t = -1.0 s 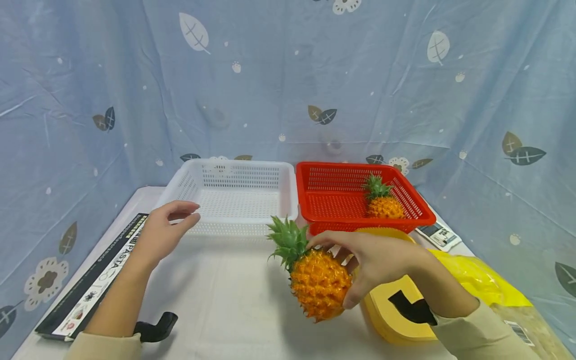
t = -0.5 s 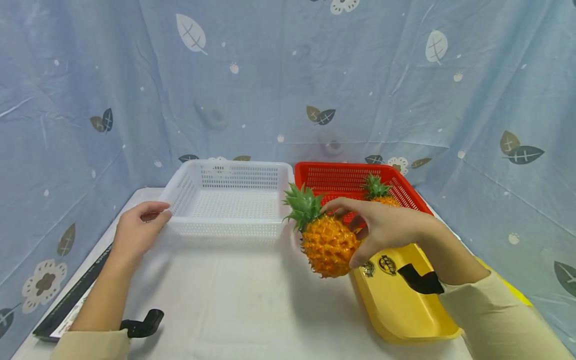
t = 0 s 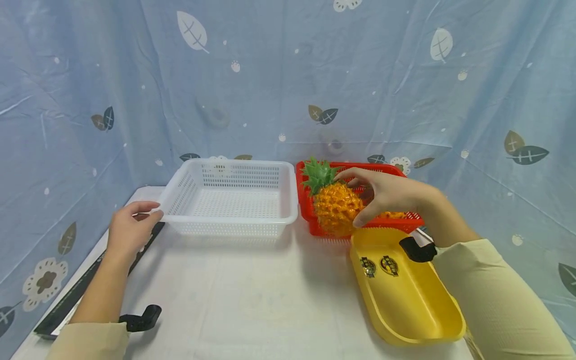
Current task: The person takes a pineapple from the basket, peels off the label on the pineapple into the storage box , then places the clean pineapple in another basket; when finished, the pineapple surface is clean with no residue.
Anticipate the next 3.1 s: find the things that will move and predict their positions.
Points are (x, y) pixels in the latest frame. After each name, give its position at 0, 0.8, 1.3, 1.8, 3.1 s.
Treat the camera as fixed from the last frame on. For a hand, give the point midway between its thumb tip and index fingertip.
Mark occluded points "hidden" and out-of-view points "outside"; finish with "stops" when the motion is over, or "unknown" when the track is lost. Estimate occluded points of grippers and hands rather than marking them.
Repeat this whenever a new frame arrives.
orange pineapple with green leaves: (336, 205) (336, 183) (330, 186) (329, 195) (327, 204)
right hand: (346, 202) (344, 177) (339, 182) (336, 191) (335, 203)

